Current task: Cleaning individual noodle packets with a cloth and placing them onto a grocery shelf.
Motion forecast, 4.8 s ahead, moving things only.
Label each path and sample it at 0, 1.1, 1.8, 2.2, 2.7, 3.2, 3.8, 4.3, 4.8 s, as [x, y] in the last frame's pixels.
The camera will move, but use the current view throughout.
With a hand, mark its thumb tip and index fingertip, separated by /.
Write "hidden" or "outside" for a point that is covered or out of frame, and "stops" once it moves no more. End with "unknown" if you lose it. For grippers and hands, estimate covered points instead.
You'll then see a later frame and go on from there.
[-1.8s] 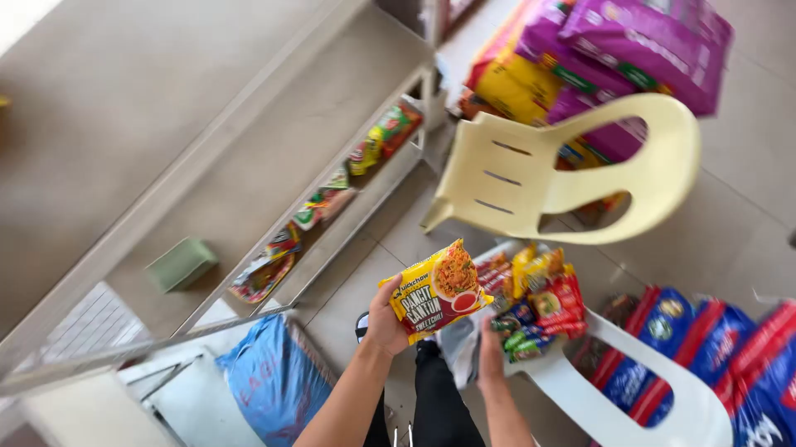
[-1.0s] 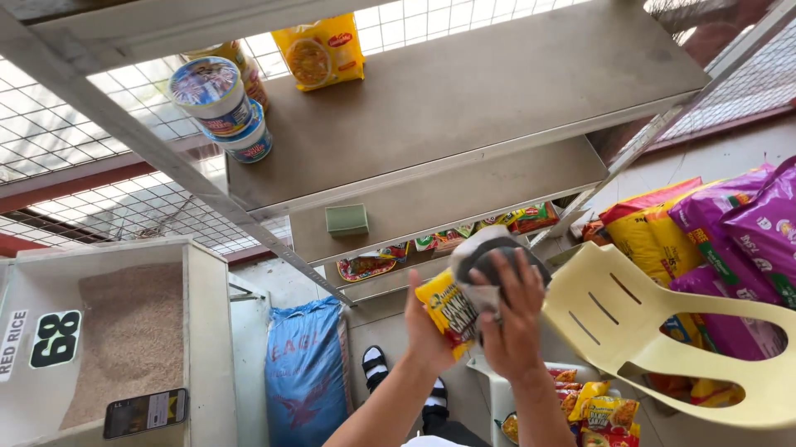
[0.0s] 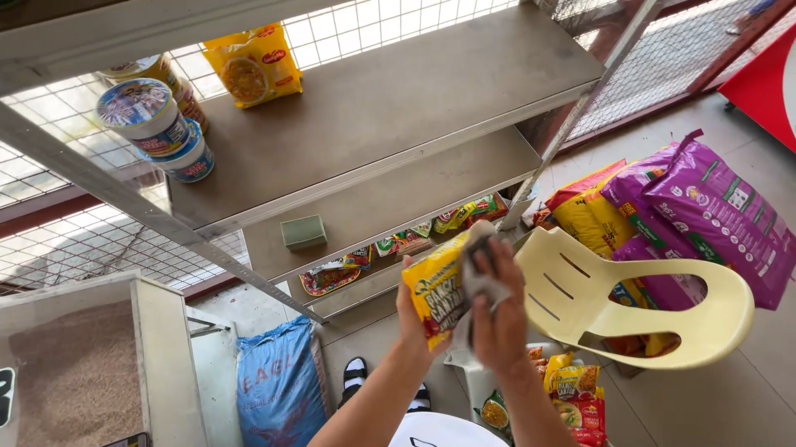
yellow Pancit Canton noodle packet: [448, 288] [441, 292] [412, 265] [408, 246] [403, 244] [370, 252] [374, 289] [423, 288] [411, 292]
round grey cleaning cloth: [483, 273] [483, 261] [447, 285] [418, 299] [423, 283] [396, 278] [405, 263] [459, 262] [429, 265]
left hand: [398, 264]/[451, 253] [412, 263]/[453, 247] [373, 241]/[432, 238] [362, 251]/[405, 237] [359, 242]/[420, 226] [341, 261]/[390, 236] [315, 271]/[375, 245] [383, 249]/[443, 241] [390, 244]/[446, 253]
right hand: [468, 299]/[466, 260] [473, 294]/[461, 259] [426, 339]/[403, 309] [409, 352]/[383, 320] [414, 335]/[388, 307] [373, 361]/[366, 298] [401, 316]/[382, 284] [450, 311]/[441, 272] [408, 303]/[415, 258]

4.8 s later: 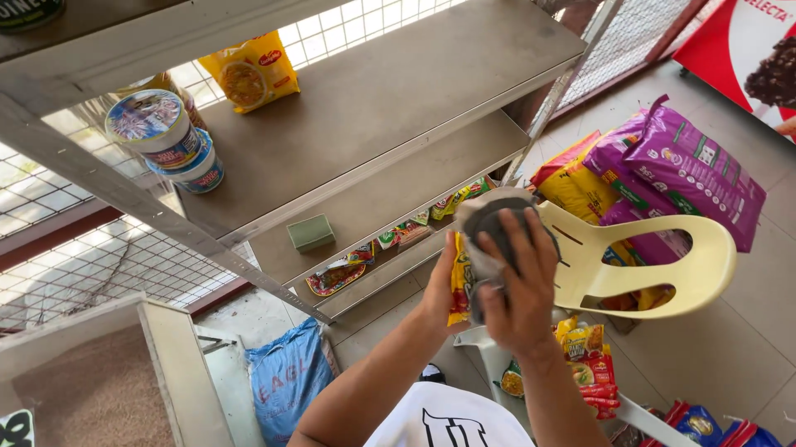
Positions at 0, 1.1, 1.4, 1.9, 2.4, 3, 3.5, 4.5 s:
yellow Pancit Canton noodle packet: [465, 276] [472, 264] [428, 253] [436, 219] [494, 244] [510, 282] [506, 263] [437, 269]
round grey cleaning cloth: [502, 242] [416, 279] [481, 253] [501, 241] [562, 246] [565, 253] [566, 231] [472, 260]
left hand: [437, 233]/[495, 233] [417, 250]/[455, 252] [383, 218]/[447, 218] [382, 195]/[459, 186] [433, 225]/[504, 208] [442, 265]/[519, 233] [437, 237]/[515, 218] [398, 215]/[463, 226]
right hand: [489, 281]/[483, 238] [397, 311]/[392, 267] [442, 301]/[439, 257] [481, 293]/[469, 254] [544, 311]/[520, 279] [551, 312]/[535, 260] [570, 273]/[541, 231] [467, 261]/[464, 224]

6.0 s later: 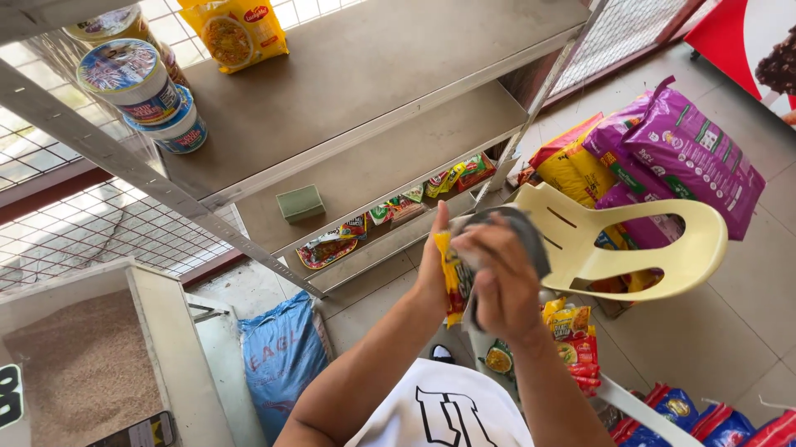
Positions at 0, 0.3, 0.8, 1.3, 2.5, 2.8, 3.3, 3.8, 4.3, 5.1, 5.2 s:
yellow Pancit Canton noodle packet: [454, 276] [482, 267] [513, 271] [484, 265] [386, 229] [390, 209] [399, 206] [406, 224] [391, 228] [362, 221] [340, 212]
round grey cleaning cloth: [502, 251] [541, 257] [599, 259] [564, 260] [408, 218] [381, 250] [365, 250] [427, 202] [409, 203] [371, 185] [348, 206]
left hand: [436, 203]/[496, 221] [465, 212]/[523, 219] [467, 242]/[525, 236] [455, 232]/[508, 230] [354, 199]/[409, 195] [343, 182]/[408, 186] [341, 175]/[408, 177] [381, 191]/[430, 190] [368, 197]/[413, 192] [337, 188]/[382, 184] [334, 183]/[376, 178]
right hand: [484, 274]/[457, 246] [533, 264]/[507, 247] [568, 248]/[549, 247] [531, 288]/[498, 272] [387, 238]/[390, 204] [348, 292]/[339, 259] [341, 294]/[332, 260] [415, 227]/[404, 199] [397, 234]/[384, 213] [369, 202]/[365, 172] [323, 244]/[314, 211]

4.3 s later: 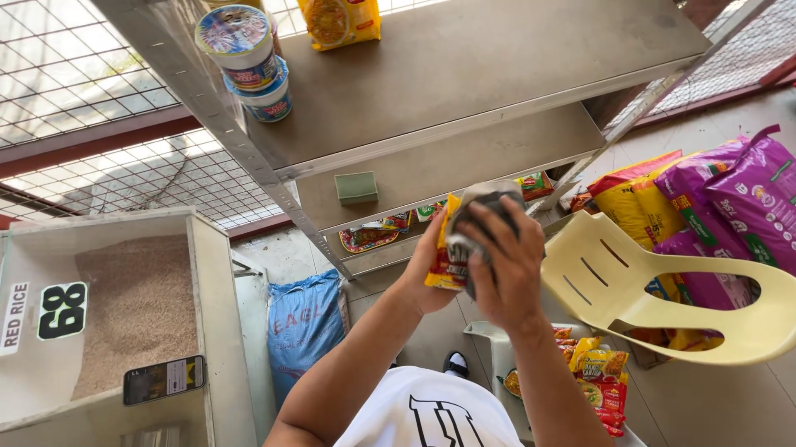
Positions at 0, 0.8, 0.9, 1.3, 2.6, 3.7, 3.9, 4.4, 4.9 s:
yellow Pancit Canton noodle packet: [453, 243] [426, 231] [403, 217] [424, 220] [416, 180] [423, 209] [439, 222] [437, 197] [467, 182]
round grey cleaning cloth: [486, 228] [451, 202] [423, 221] [467, 204] [404, 202] [416, 222] [469, 213] [481, 201] [521, 226]
left hand: [435, 207]/[483, 211] [407, 193]/[453, 197] [403, 187]/[448, 189] [396, 183]/[439, 183] [401, 190]/[443, 178] [399, 184]/[442, 194] [409, 184]/[463, 200] [411, 162]/[464, 167] [413, 152]/[470, 145]
right hand: [467, 258]/[456, 232] [446, 220]/[445, 186] [391, 255]/[386, 217] [428, 222]/[430, 195] [376, 230]/[394, 184] [390, 250]/[405, 213] [454, 218]/[478, 190] [454, 220]/[469, 188] [518, 217]/[531, 189]

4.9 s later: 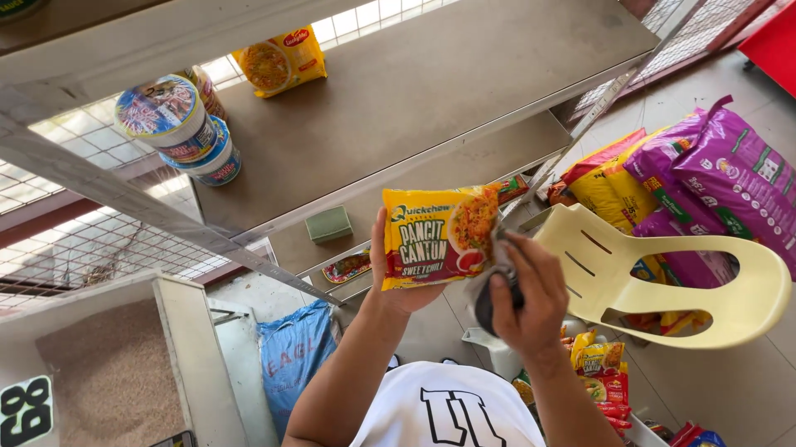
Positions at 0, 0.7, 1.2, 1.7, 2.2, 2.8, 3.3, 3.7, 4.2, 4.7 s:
yellow Pancit Canton noodle packet: [439, 236] [501, 268] [534, 311] [548, 340] [510, 321] [497, 307] [517, 316] [500, 288] [473, 296] [443, 290]
round grey cleaning cloth: [501, 283] [551, 317] [613, 340] [611, 328] [568, 327] [532, 273] [567, 335] [569, 322] [505, 299] [473, 287]
left hand: [378, 211]/[437, 197] [446, 243]/[499, 225] [474, 290]/[538, 262] [495, 307]/[553, 291] [471, 296]/[519, 281] [468, 279]/[503, 266] [496, 332]/[500, 286] [475, 309]/[487, 278] [421, 255]/[484, 268] [416, 251]/[468, 257]
right hand: [496, 273]/[506, 242] [546, 328]/[546, 285] [600, 347]/[591, 301] [598, 336]/[590, 293] [558, 350]/[549, 304] [540, 286]/[529, 252] [610, 312]/[560, 266] [585, 336]/[586, 284] [499, 306]/[512, 266] [455, 300]/[462, 259]

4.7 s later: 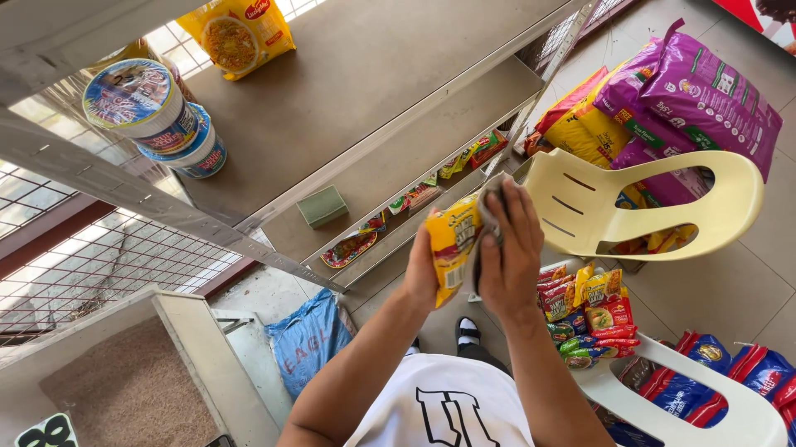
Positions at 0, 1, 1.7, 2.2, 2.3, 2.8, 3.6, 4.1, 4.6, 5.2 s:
yellow Pancit Canton noodle packet: [458, 246] [458, 253] [534, 277] [566, 282] [560, 284] [553, 278] [547, 279] [554, 277] [540, 282] [534, 286]
round grey cleaning cloth: [494, 227] [498, 236] [610, 289] [624, 339] [626, 331] [611, 314] [627, 305] [603, 285] [601, 274] [616, 263]
left hand: [424, 212]/[476, 210] [429, 220]/[477, 210] [509, 242]/[569, 240] [514, 258]/[581, 251] [511, 265]/[574, 254] [515, 256]/[563, 248] [477, 265]/[535, 234] [515, 261]/[555, 246] [511, 258]/[554, 247] [493, 264]/[535, 240]
right hand: [479, 243]/[477, 203] [486, 254]/[478, 214] [588, 325]/[565, 285] [626, 385]/[592, 352] [629, 378]/[594, 348] [596, 348]/[569, 316] [626, 300]/[609, 272] [608, 297]/[586, 258] [600, 314]/[574, 276] [612, 286]/[584, 247]

